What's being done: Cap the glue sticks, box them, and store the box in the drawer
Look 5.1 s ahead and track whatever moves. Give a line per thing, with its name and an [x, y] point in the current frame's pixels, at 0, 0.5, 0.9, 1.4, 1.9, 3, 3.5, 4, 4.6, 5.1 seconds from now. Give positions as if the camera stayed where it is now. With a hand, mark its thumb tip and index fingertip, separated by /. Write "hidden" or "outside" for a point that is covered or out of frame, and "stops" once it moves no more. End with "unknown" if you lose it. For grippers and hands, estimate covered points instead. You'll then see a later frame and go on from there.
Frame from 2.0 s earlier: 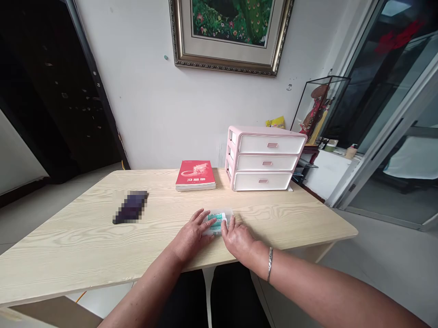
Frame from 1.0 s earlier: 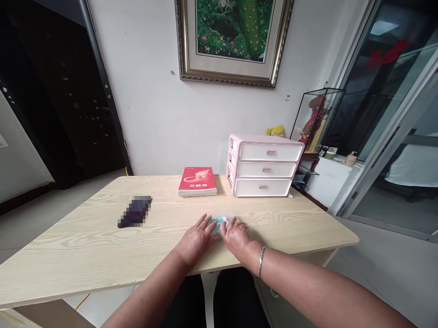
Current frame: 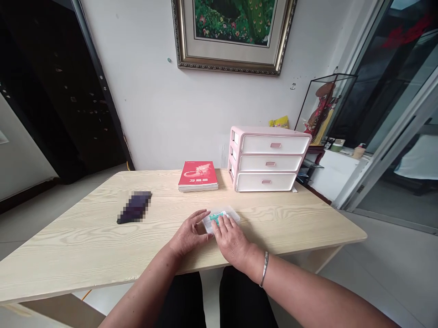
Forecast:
green and white glue stick: hidden hidden hidden hidden [218, 217] [215, 216] [216, 217] [218, 214] [187, 194] [195, 194]
left hand: [211, 235]/[211, 213] [211, 230]/[209, 215] [211, 230]/[210, 214] [211, 234]/[211, 216] [215, 236]/[213, 216] [207, 199]/[209, 206] [208, 199]/[208, 208] [202, 199]/[199, 192] [189, 197]/[188, 192] [191, 197]/[196, 191]
right hand: [217, 233]/[212, 221] [212, 229]/[209, 217] [212, 230]/[207, 216] [210, 230]/[210, 221] [244, 219]/[236, 212] [226, 220]/[219, 216] [228, 222]/[223, 215] [227, 207]/[223, 205] [229, 206]/[226, 200] [230, 217]/[225, 213]

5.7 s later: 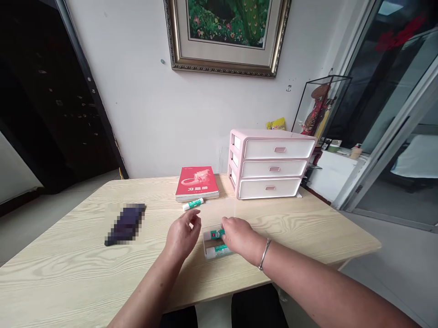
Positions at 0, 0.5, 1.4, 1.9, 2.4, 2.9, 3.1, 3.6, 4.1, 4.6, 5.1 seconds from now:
clear plastic hinged box: [221, 241] [221, 241] [221, 241] [221, 241] [221, 241] [237, 231] [256, 227] [271, 224] [271, 220] stops
green and white glue stick: [216, 234] [216, 233] [193, 214] [190, 210] stops
green and white glue stick: [220, 249] [220, 249] [220, 249] [216, 243] [198, 225] [190, 223] [195, 223] [197, 220] [195, 221] [196, 214] [196, 198]
small white glue cap: hidden hidden hidden hidden hidden hidden hidden hidden hidden [202, 212] [196, 192]
left hand: [197, 218]/[200, 214] [211, 235]/[215, 226] [190, 215]/[191, 214] [197, 229]/[200, 221] [200, 230]/[202, 216] [188, 227]/[193, 219] [193, 225]/[199, 218] [193, 224]/[200, 217] [190, 226]/[194, 214] [189, 219]/[193, 212] [198, 202]/[198, 200]
right hand: [226, 236]/[224, 229] [224, 236]/[225, 236] [232, 239]/[229, 233] [225, 239]/[222, 231] [229, 218]/[226, 214] [252, 240]/[245, 245] [272, 234]/[265, 239] [284, 235]/[269, 231] [261, 230]/[250, 225] [211, 211]/[205, 206] [212, 201]/[207, 205]

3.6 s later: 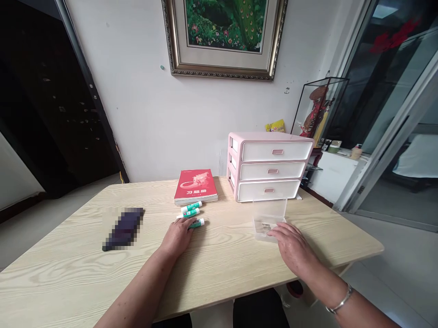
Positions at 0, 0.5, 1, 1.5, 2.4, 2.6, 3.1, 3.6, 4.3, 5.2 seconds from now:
green and white glue stick: [189, 214] [189, 214] [189, 214] [189, 214] [189, 214] [189, 214] [189, 214] [189, 214] [191, 212] [185, 203]
green and white glue stick: [195, 224] [193, 224] [193, 216] [193, 199] [200, 215] [202, 218] [196, 218] [197, 213] [193, 211] [193, 211]
small white glue cap: hidden hidden [201, 216] [194, 195] hidden hidden [222, 207] [218, 209] [215, 212] [217, 207]
left hand: [191, 228]/[198, 220] [188, 230]/[192, 218] [187, 223]/[191, 215] [196, 205]/[196, 203] [205, 223]/[206, 220] [209, 226]/[209, 224] [203, 219]/[204, 230] [201, 221]/[203, 213] [183, 211]/[186, 208] [179, 194]/[175, 189]
right hand: [283, 238]/[268, 233] [259, 233]/[247, 228] [209, 214]/[203, 209] [209, 205]/[205, 209] [205, 209]/[205, 215] [206, 211]/[205, 216] [220, 204]/[215, 206] [219, 207]/[218, 202] [215, 213]/[212, 203] [216, 206]/[214, 199]

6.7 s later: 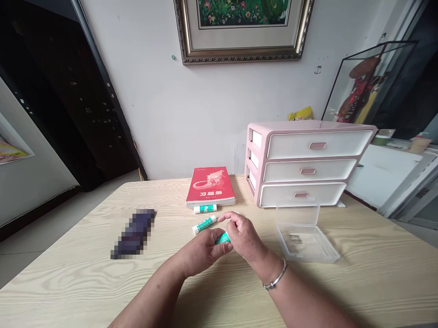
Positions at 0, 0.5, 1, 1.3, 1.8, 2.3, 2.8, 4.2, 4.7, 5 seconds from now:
green and white glue stick: [205, 209] [205, 209] [205, 209] [205, 209] [206, 209] [202, 213] [201, 213] [224, 233] [224, 236] [200, 216]
green and white glue stick: [222, 239] [205, 213] [208, 218] [216, 218] [213, 219] stops
small white glue cap: [230, 220] [233, 217] [235, 214] [237, 214] [234, 216] [236, 216] [236, 214] hidden [234, 214] [234, 214]
small white glue cap: hidden hidden hidden hidden hidden [210, 208] [208, 208] hidden hidden [235, 214]
left hand: [233, 244]/[228, 248] [210, 214]/[211, 216] [207, 218]/[208, 213] [214, 216]/[215, 211] [200, 214]/[201, 207] [194, 214]/[193, 211] [201, 217]/[200, 216] [230, 239]/[231, 232] [228, 239]/[227, 251] [204, 214]/[209, 221]
right hand: [229, 224]/[218, 222] [243, 208]/[234, 206] [238, 212]/[238, 212] [236, 213]/[236, 212] [231, 224]/[232, 214] [233, 218]/[234, 214] [235, 215]/[235, 213] [228, 217]/[224, 220] [229, 224]/[220, 225] [244, 208]/[237, 206]

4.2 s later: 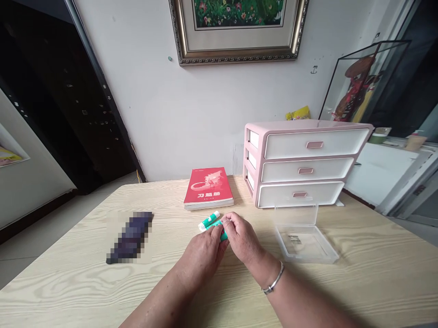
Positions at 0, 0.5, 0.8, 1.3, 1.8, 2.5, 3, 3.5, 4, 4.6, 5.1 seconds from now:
green and white glue stick: [222, 235] [221, 239] [196, 219] [196, 215] [204, 219] stops
left hand: [228, 242]/[229, 234] [226, 241]/[225, 254] [201, 216]/[206, 224] [196, 216]/[197, 208] [199, 217]/[204, 211] [199, 219]/[202, 214] [193, 215]/[194, 210] [167, 189]/[187, 222] [156, 192]/[171, 240] [162, 189]/[173, 230] [160, 191]/[172, 233]
right hand: [226, 219]/[222, 222] [226, 226]/[217, 227] [242, 209]/[235, 208] [244, 221]/[241, 217] [239, 225]/[232, 214] [244, 218]/[238, 211] [244, 216]/[238, 208] [238, 183]/[236, 217] [245, 183]/[242, 227] [243, 182]/[237, 218] [249, 180]/[243, 218]

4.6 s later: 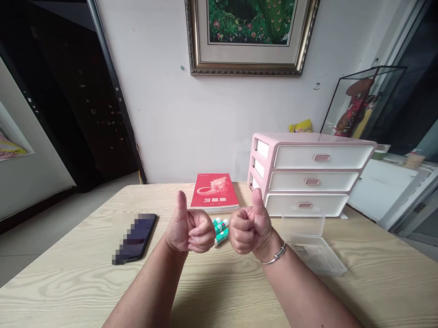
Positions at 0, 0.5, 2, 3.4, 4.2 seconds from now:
left hand: [180, 191]/[189, 233] [178, 193]/[189, 235] [169, 192]/[185, 235] [208, 228]/[215, 221] [208, 227]/[209, 223]
right hand: [256, 189]/[251, 224] [262, 188]/[257, 224] [271, 186]/[265, 223] [249, 229]/[240, 222] [247, 234]/[241, 227]

